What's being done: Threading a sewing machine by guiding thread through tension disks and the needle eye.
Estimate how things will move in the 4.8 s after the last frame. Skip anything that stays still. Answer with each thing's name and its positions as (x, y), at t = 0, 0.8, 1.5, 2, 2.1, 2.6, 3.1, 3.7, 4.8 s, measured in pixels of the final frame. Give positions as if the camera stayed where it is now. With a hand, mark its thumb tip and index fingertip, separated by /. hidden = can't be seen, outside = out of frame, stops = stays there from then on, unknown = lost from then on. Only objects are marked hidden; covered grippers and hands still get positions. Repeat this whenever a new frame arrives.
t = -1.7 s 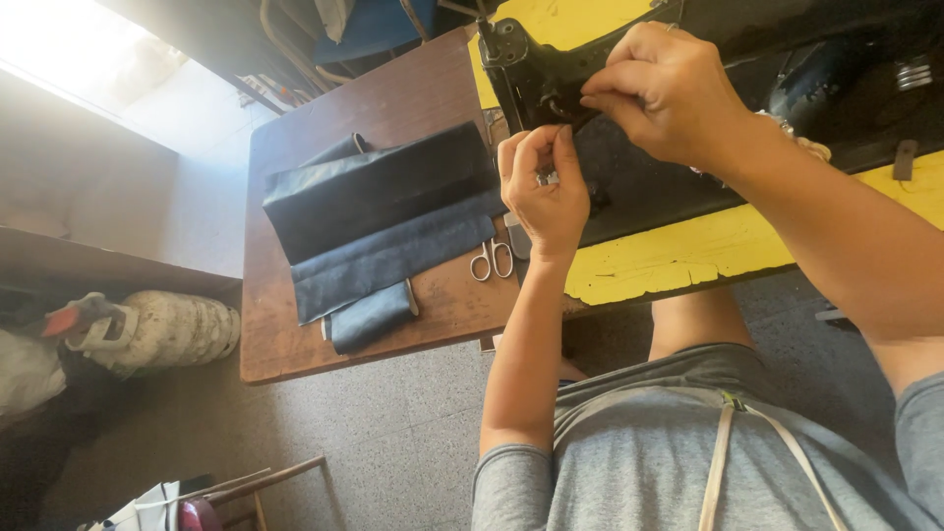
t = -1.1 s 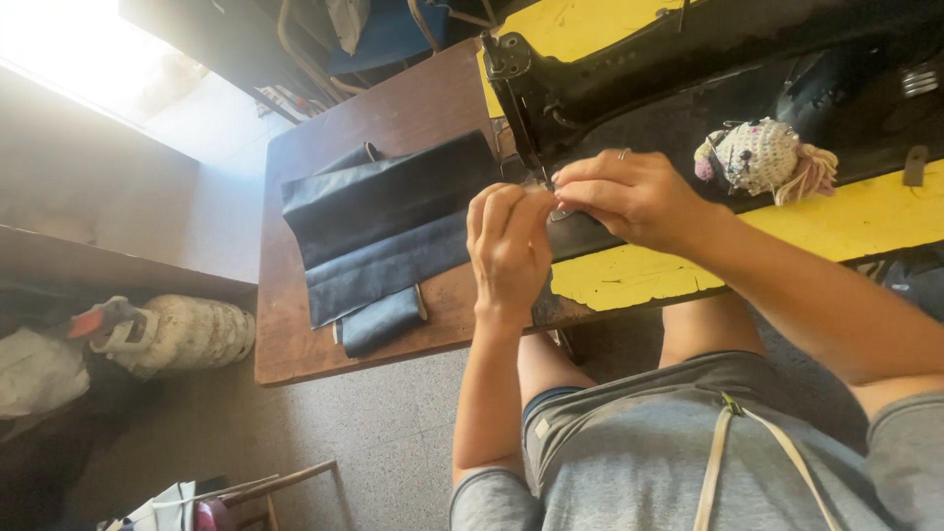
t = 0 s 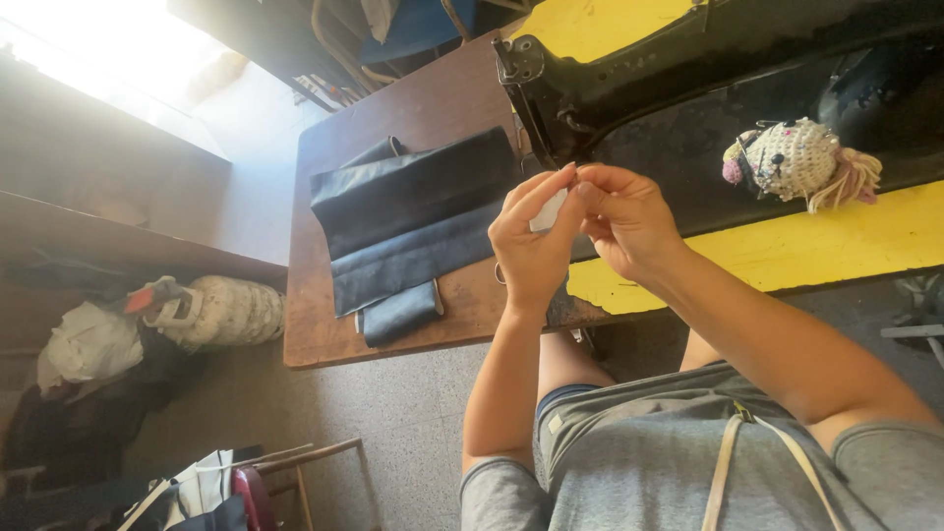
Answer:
thin dark sewing thread: (575, 174) (586, 162) (583, 161) (585, 153) (583, 140) (571, 130) (573, 137) (586, 157) (581, 141)
left hand: (587, 190)/(570, 170) (561, 153)/(558, 144) (565, 145)/(562, 137) (566, 140)/(562, 132) (566, 139)/(562, 131) (561, 140)/(566, 136) (563, 147)/(562, 135) (584, 163)/(585, 152) (571, 161)/(577, 154)
right hand: (573, 189)/(576, 178) (605, 174)/(610, 163) (601, 181)/(605, 172) (605, 166)/(610, 157) (602, 148)/(606, 136) (583, 132)/(580, 116) (587, 144)/(589, 120) (583, 145)/(584, 147) (586, 132)/(590, 128)

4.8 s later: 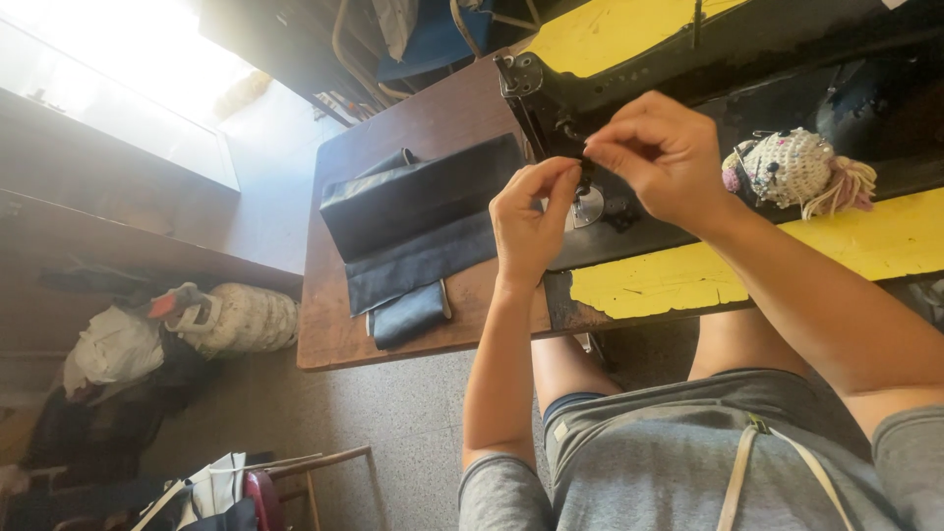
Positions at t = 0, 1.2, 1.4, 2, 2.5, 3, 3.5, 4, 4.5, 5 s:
thin dark sewing thread: (583, 155) (578, 140) stops
left hand: (573, 173)/(579, 167) (563, 151)/(568, 145) (564, 150)/(570, 145) (565, 149)/(570, 143) (566, 149)/(569, 141) (568, 150)/(571, 145) (566, 148)/(568, 141) (568, 148)/(569, 143) (566, 148)/(569, 139) (571, 147)/(557, 138)
right hand: (587, 146)/(591, 142) (591, 139)/(592, 121) (589, 139)/(590, 121) (585, 145)/(586, 126) (587, 143)/(585, 125) (583, 138)/(580, 129) (583, 131)/(579, 126) (596, 121)/(585, 122) (587, 131)/(584, 127) (590, 123)/(597, 123)

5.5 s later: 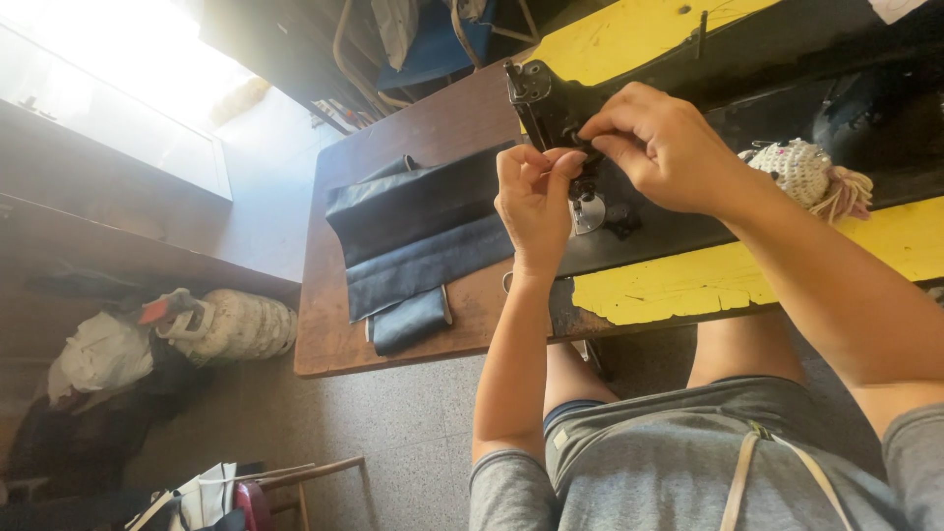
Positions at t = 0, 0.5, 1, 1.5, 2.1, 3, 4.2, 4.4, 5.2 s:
thin dark sewing thread: (584, 148) (581, 148) (589, 134) (588, 178) (581, 175) (605, 134) (587, 180) (585, 178) (584, 148)
left hand: (571, 156)/(544, 168) (572, 155)/(544, 167) (568, 159)/(548, 162) (584, 184)/(551, 186) (590, 194)/(583, 157) (570, 160)/(572, 150) (593, 193)/(588, 183) (592, 188)/(587, 180) (567, 165)/(566, 154)
right hand: (596, 141)/(582, 138) (590, 126)/(592, 139) (610, 110)/(613, 119) (591, 190)/(593, 160) (578, 180)/(587, 167) (635, 112)/(649, 104) (584, 180)/(592, 173) (587, 170)/(592, 170) (602, 146)/(603, 128)

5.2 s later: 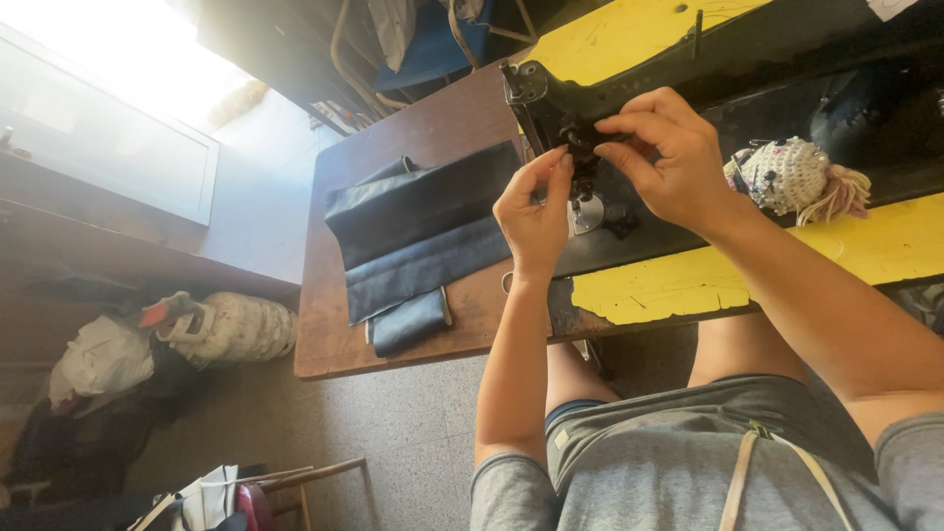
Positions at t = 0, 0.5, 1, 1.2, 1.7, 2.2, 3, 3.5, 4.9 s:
thin dark sewing thread: (581, 146) (580, 144) (579, 143) (578, 144) (576, 144) (576, 148) (578, 148) (580, 146) (579, 177)
left hand: (565, 163)/(563, 152) (565, 159)/(568, 150) (566, 157)/(571, 152) (567, 157)/(571, 150) (569, 155)/(571, 148) (564, 161)/(566, 155) (567, 163)/(571, 161) (573, 160)/(577, 160) (579, 186)/(580, 180)
right hand: (599, 144)/(600, 126) (595, 153)/(598, 128) (589, 156)/(594, 129) (587, 155)/(593, 129) (585, 148)/(587, 133) (583, 152)/(587, 135) (586, 152)/(588, 137) (590, 149)/(588, 135) (581, 174)/(584, 165)

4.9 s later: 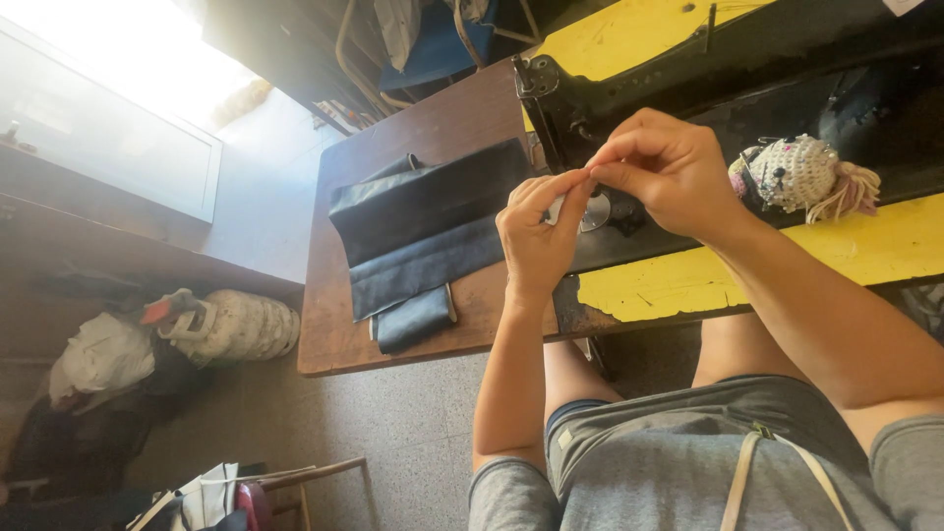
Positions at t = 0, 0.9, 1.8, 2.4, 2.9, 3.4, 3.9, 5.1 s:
thin dark sewing thread: (588, 171) (600, 144) (598, 133) (587, 135) (584, 136) (583, 135) (591, 135) (590, 172)
left hand: (589, 181)/(589, 175) (575, 158)/(581, 155) (577, 152)/(583, 144) (578, 148)/(581, 142) (577, 149)/(579, 141) (578, 149)/(581, 140) (580, 151)/(583, 145) (587, 183)/(590, 175)
right hand: (589, 169)/(593, 159) (621, 142)/(622, 136) (617, 129)/(618, 123) (597, 143)/(598, 124) (590, 136)/(590, 128) (596, 129)/(600, 128) (611, 129)/(601, 117) (587, 191)/(587, 152)

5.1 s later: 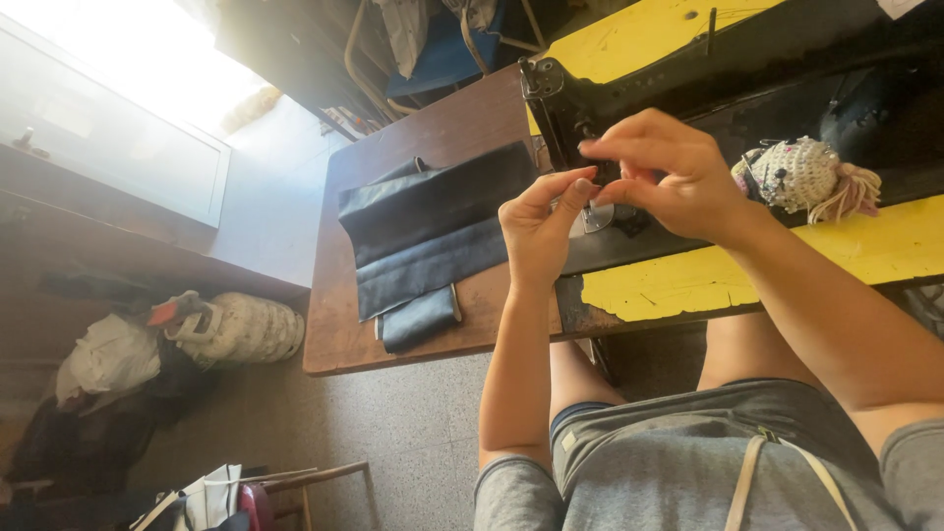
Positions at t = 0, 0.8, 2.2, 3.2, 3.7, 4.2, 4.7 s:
thin dark sewing thread: (594, 173) (598, 162) (598, 146) (599, 141) (600, 158) stops
left hand: (592, 184)/(594, 175) (592, 174)/(593, 167) (588, 158)/(590, 157) (589, 152)/(590, 149) (595, 172)/(597, 163) (600, 187)/(598, 172) (602, 175)/(600, 163)
right hand: (591, 191)/(592, 153) (603, 150)/(602, 156) (609, 140)/(614, 134) (609, 140)/(614, 134) (598, 166)/(601, 145) (596, 164)/(601, 163) (601, 152)/(604, 162)

